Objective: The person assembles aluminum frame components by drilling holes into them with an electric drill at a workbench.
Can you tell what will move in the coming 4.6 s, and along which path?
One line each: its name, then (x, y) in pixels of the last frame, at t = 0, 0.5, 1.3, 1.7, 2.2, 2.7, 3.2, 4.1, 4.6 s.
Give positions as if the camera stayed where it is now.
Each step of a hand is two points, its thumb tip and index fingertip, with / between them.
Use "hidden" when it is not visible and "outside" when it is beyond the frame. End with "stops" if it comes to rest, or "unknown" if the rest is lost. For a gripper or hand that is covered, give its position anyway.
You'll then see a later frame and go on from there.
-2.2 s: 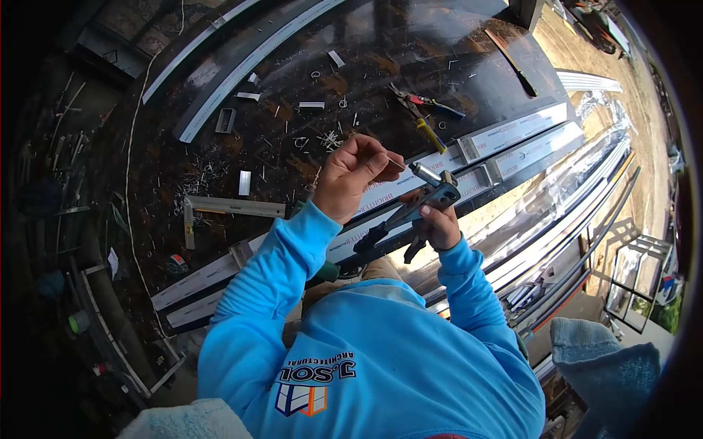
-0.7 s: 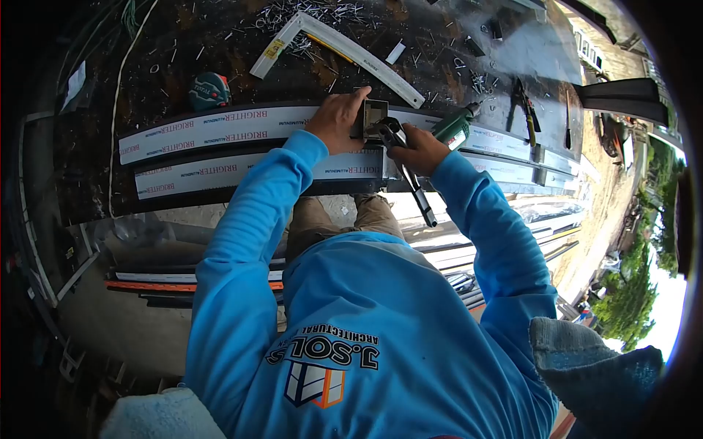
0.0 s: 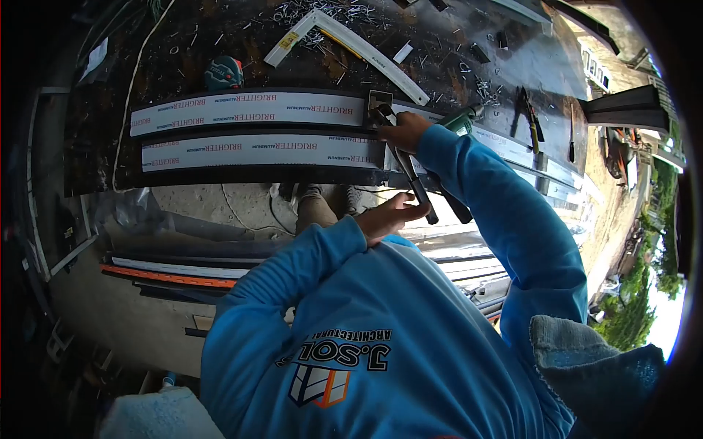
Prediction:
hand rivet gun: (404, 162) (404, 178) (420, 185) (489, 198) (508, 156) (487, 173) stops
green electric drill: (456, 125) (456, 125) (456, 125) (456, 125) (456, 125) (449, 131) (459, 122) (422, 96) (401, 80)
left hand: (427, 205)/(421, 202) (451, 199)/(432, 187) (452, 192)/(441, 190) (424, 208)/(416, 175) (364, 133)/(377, 89) (362, 132)/(373, 87) (360, 132)/(376, 90) (360, 132)/(375, 91) (363, 132)/(371, 88)
right hand: (373, 138)/(395, 141) (391, 157)/(397, 161) (397, 165)/(401, 152) (494, 221)/(486, 197) (506, 185)/(510, 182) (429, 150)/(475, 129) (487, 154)/(479, 118) (442, 123)/(428, 82) (428, 110)/(389, 64)

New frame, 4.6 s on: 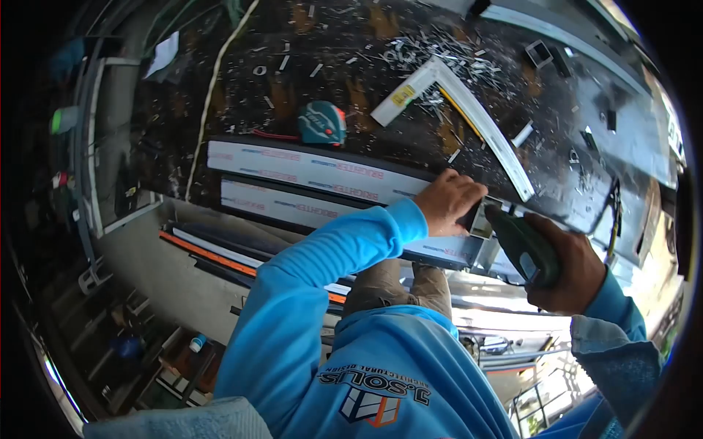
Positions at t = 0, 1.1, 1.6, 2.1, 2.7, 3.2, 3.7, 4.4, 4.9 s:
hand rivet gun: (558, 306) (558, 306) (558, 306) (558, 306) (558, 306) (558, 306) (576, 266) (603, 309) (590, 310)
green electric drill: (525, 247) (516, 260) (533, 246) (536, 252) (530, 240) (585, 308) (547, 283) stops
left hand: (464, 232)/(486, 192) (463, 238)/(485, 189) (464, 233)/(489, 193) (464, 232)/(491, 193) (464, 232)/(491, 195) (466, 233)/(494, 196) (620, 250)/(623, 247) (626, 278)/(627, 274) (610, 363)/(607, 356)
right hand: (534, 289)/(521, 218) (535, 306)/(530, 226) (542, 284)/(533, 221) (540, 291)/(537, 226) (531, 277)/(530, 220) (551, 357)/(609, 279) (565, 286)/(580, 272) (603, 318)/(610, 308) (599, 317)/(598, 303)

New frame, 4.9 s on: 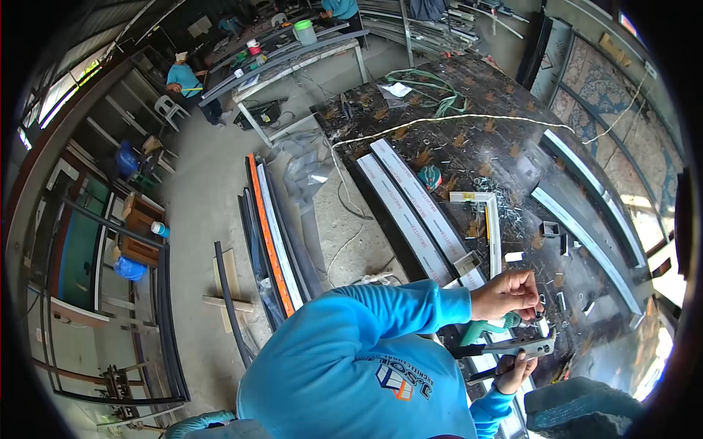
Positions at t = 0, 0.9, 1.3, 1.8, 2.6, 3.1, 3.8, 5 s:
hand rivet gun: (516, 349) (451, 296) (453, 296) (437, 302) (464, 298) (466, 294) (466, 297) (515, 383)
left hand: (535, 299)/(531, 298) (428, 215)/(428, 220) (425, 214)/(427, 219) (426, 254)/(430, 258) (453, 279)/(451, 266) (442, 322)/(436, 324) (439, 324)/(438, 324) (451, 268)/(480, 256)
right hand: (524, 354)/(525, 348) (447, 288)/(454, 286) (441, 287)/(450, 278) (426, 291)/(438, 281) (465, 268)/(479, 273) (448, 272)/(469, 284) (452, 279)/(465, 290) (488, 339)/(513, 333)

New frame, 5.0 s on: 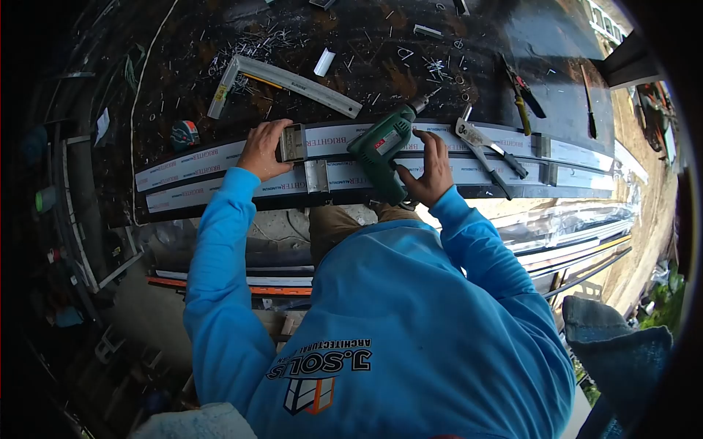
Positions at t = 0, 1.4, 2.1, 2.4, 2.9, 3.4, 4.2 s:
green electric drill: (382, 148) (381, 174) (377, 175) (377, 182) (374, 183) (378, 173) (379, 184)
short rectangular aluminum tube piece: (291, 144) (285, 135) (285, 135) (287, 141) (283, 144) (262, 141) (287, 135)
small aluminum angle bracket: (324, 63) (271, 94) (290, 140) hidden hidden hidden hidden
left hand: (288, 164)/(290, 120) (270, 94)/(274, 86) (284, 143)/(292, 141) (294, 128)/(302, 119) (287, 138)/(296, 137) (252, 149)/(259, 143) (293, 134)/(299, 120)
right hand: (403, 168)/(419, 131) (377, 227)/(414, 169) (390, 222)/(400, 164) (397, 234)/(399, 169) (398, 235)/(400, 168) (385, 210)/(401, 170) (398, 225)/(402, 169)

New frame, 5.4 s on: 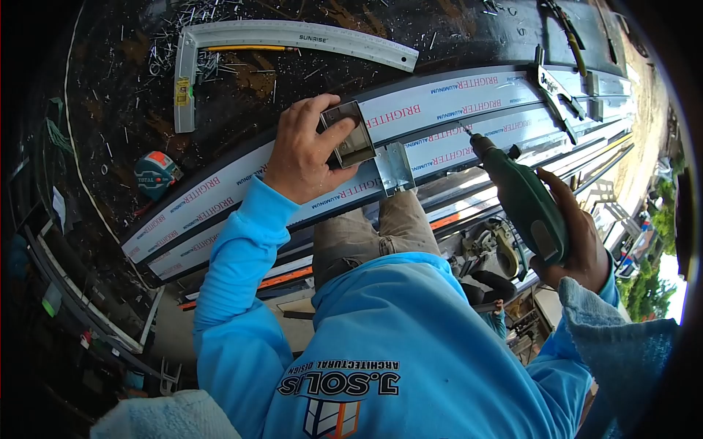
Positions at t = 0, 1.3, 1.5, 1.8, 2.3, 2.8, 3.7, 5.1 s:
green electric drill: (525, 203) (412, 239) (413, 233) (404, 232) (395, 230) (395, 221) (389, 196) (483, 115)
left hand: (347, 163)/(351, 125) (346, 161)/(347, 126) (345, 163)/(346, 126) (345, 164)/(347, 126) (344, 165)/(347, 127) (346, 165)/(348, 126) (346, 166)/(347, 129) (491, 7)/outside
right hand: (540, 250)/(544, 173) (450, 308)/(416, 185) (450, 303)/(414, 180) (428, 290)/(399, 171) (414, 278)/(383, 174) (415, 241)/(387, 174) (429, 246)/(391, 142) (570, 119)/(575, 111)

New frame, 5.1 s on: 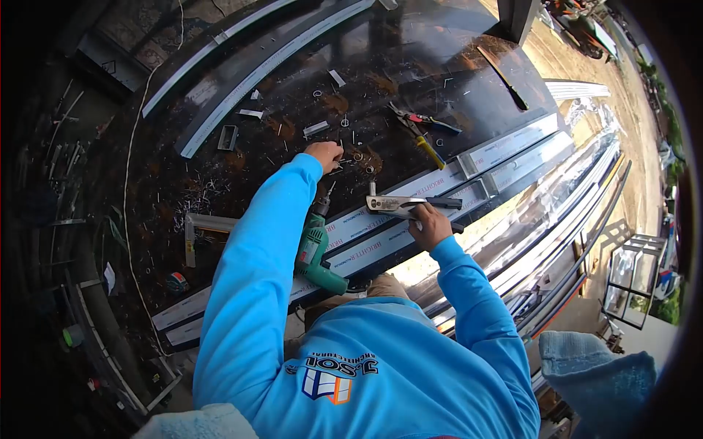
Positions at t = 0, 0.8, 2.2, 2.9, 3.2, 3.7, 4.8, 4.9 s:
hand rivet gun: (406, 205) (362, 217) (294, 295) (284, 301) (287, 298) (301, 320) (364, 228) (364, 228)
green electric drill: (315, 250) (315, 250) (315, 250) (315, 250) (315, 250) (315, 250) (311, 245) (300, 256)
left hand: (337, 166)/(335, 160) (284, 192)/(291, 189) (318, 321)/(343, 305) (307, 318)/(326, 312) (315, 328)/(335, 297) (282, 342)/(269, 321) (255, 290)/(238, 263) (253, 291)/(237, 263)
right hand: (413, 224)/(417, 214) (368, 219)/(351, 218) (262, 289)/(261, 268) (265, 306)/(279, 282) (283, 306)/(291, 298) (317, 335)/(310, 313) (307, 277)/(328, 234) (294, 293)/(316, 242)

